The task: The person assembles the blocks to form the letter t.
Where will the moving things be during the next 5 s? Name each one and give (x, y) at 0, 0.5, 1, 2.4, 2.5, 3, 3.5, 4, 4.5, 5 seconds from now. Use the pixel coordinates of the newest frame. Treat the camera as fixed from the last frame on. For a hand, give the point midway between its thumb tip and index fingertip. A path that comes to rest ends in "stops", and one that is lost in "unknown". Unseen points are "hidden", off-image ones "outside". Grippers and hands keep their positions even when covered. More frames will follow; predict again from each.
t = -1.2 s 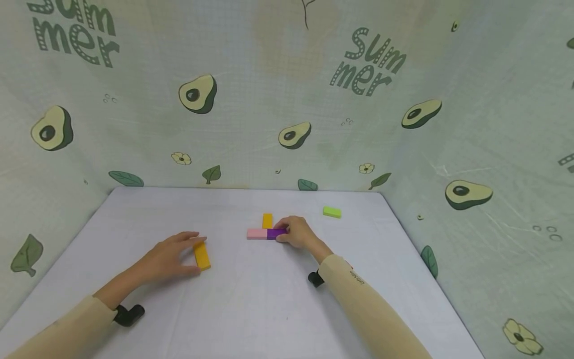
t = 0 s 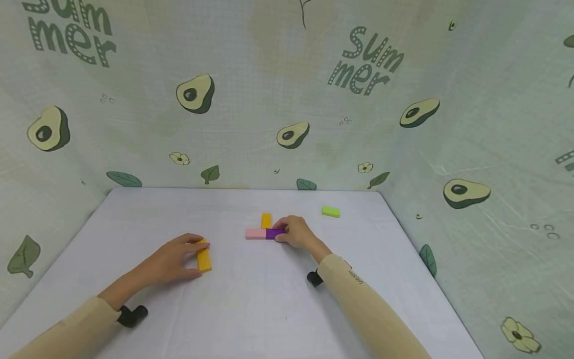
long yellow block: (204, 256) (216, 257) (234, 257) (263, 257) stops
left hand: (203, 262) (216, 262) (234, 265) (264, 264) stops

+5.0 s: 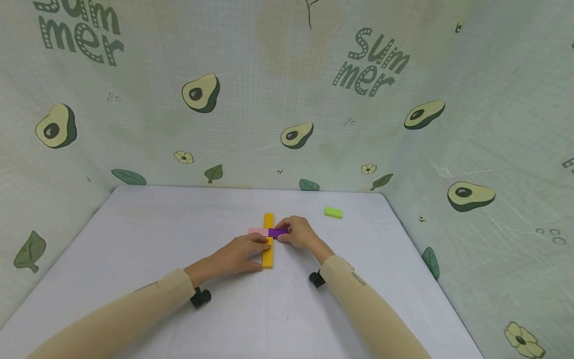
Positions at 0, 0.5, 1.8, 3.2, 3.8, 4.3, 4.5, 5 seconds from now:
right hand: (276, 236) (276, 237) (277, 236) (340, 261) (351, 274) stops

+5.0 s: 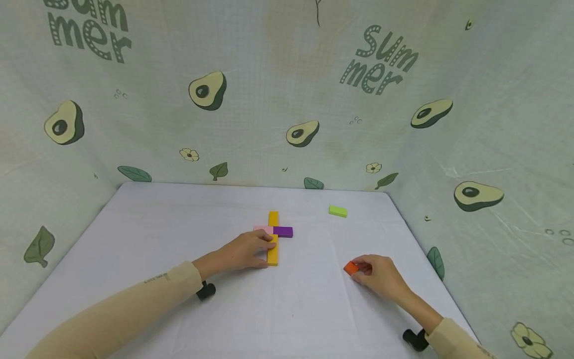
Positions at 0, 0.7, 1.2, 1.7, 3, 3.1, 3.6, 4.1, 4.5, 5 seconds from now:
orange square block: (351, 268) (339, 270) (315, 272) (293, 274) (278, 272) stops
right hand: (356, 274) (345, 276) (318, 278) (295, 279) (279, 278) stops

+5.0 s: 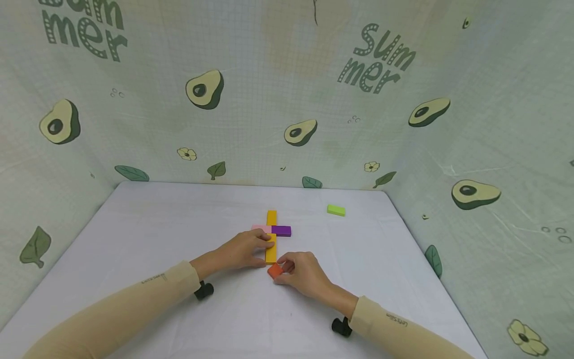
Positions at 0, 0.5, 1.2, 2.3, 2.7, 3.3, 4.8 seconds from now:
lime green block: (336, 209) (336, 209) (336, 209) (336, 209) (336, 209) (333, 213) (322, 240)
right hand: (276, 277) (300, 251) (331, 220) (339, 210) (340, 212) (338, 214) (325, 245)

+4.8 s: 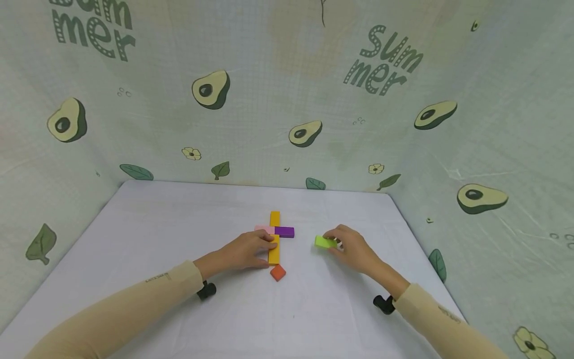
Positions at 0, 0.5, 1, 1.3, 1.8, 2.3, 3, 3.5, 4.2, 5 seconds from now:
lime green block: (326, 242) (316, 257) (308, 268) (305, 273) (301, 277) stops
right hand: (328, 247) (319, 262) (309, 274) (305, 278) (302, 282) stops

